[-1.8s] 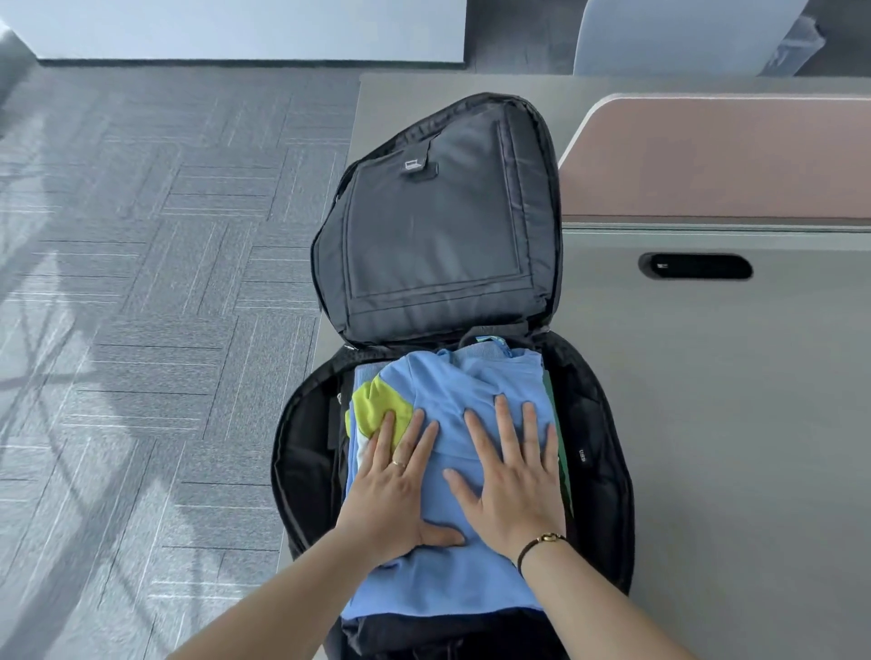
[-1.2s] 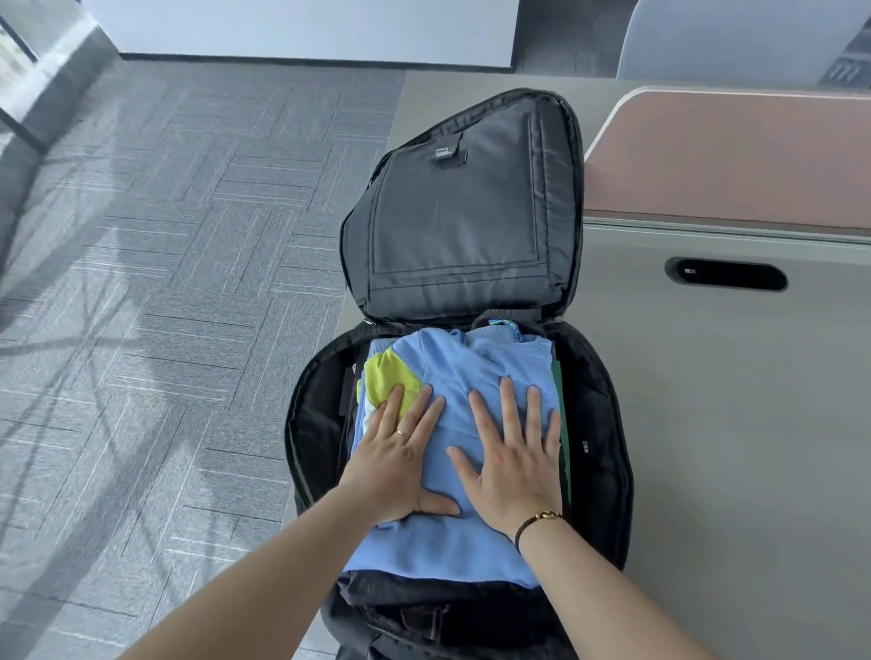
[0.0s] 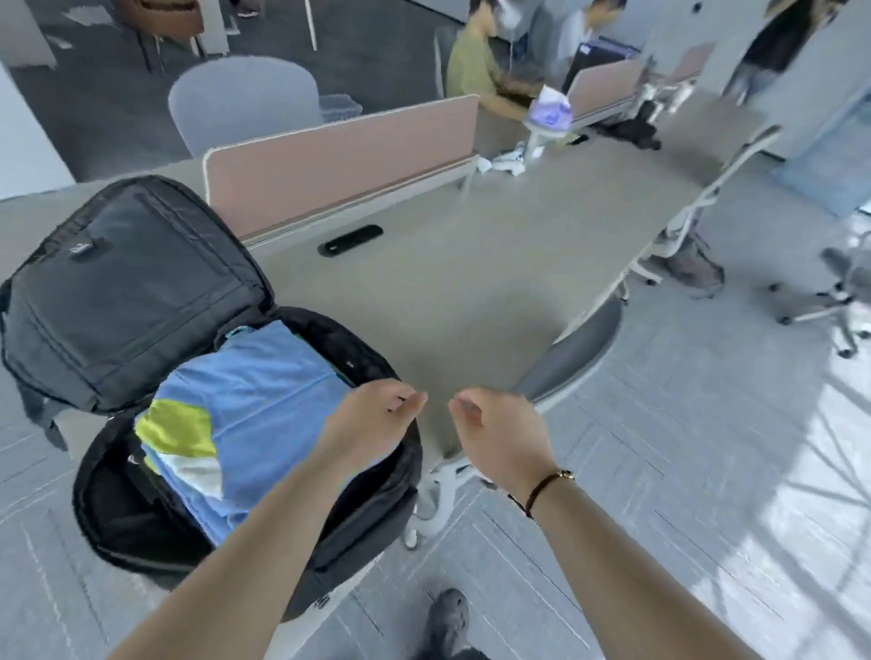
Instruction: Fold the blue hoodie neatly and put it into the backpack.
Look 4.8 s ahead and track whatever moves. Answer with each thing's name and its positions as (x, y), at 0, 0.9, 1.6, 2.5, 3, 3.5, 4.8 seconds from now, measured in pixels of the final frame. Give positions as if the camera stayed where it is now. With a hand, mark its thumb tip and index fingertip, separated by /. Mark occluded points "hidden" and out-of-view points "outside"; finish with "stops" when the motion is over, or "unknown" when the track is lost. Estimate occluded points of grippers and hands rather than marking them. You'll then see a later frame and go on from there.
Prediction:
gray mesh-back office chair: (852, 276) (852, 276) (852, 276) (852, 276) (852, 276) (852, 276) outside
left hand: (422, 388)/(415, 411) outside outside outside outside outside outside
right hand: (456, 400)/(459, 412) outside outside outside outside outside outside

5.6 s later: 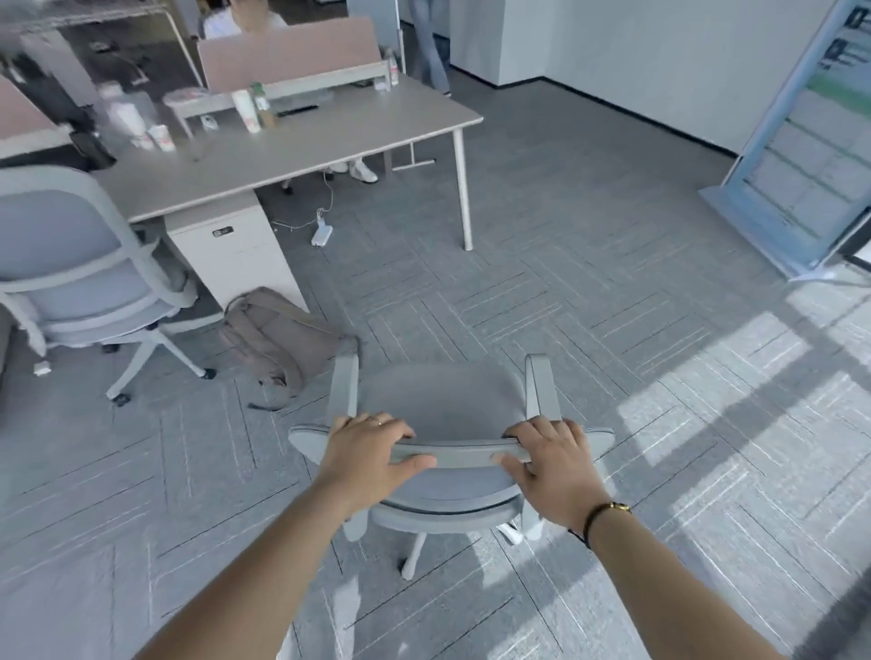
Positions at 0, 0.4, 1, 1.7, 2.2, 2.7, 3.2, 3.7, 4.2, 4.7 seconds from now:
gray mesh-back office chair: (444, 456) (436, 435) (443, 365) (458, 282) (463, 233) (446, 189) (438, 158) (438, 135) (429, 123) (422, 107)
left hand: (437, 457)/(413, 439) (430, 422)/(393, 418) (434, 311)/(397, 317) (468, 218)/(440, 229) (481, 162)/(453, 179) (462, 137)/(441, 146) (446, 108)/(429, 120) (436, 95)/(420, 107) (422, 86)/(408, 99) (416, 79)/(402, 96)
right hand: (501, 451)/(505, 439) (501, 412)/(509, 402) (485, 303)/(504, 309) (510, 197)/(518, 211) (507, 161)/(510, 167) (489, 122)/(489, 127) (471, 95)/(470, 104) (456, 88)/(455, 93) (444, 82)/(444, 90) (437, 70)/(437, 83)

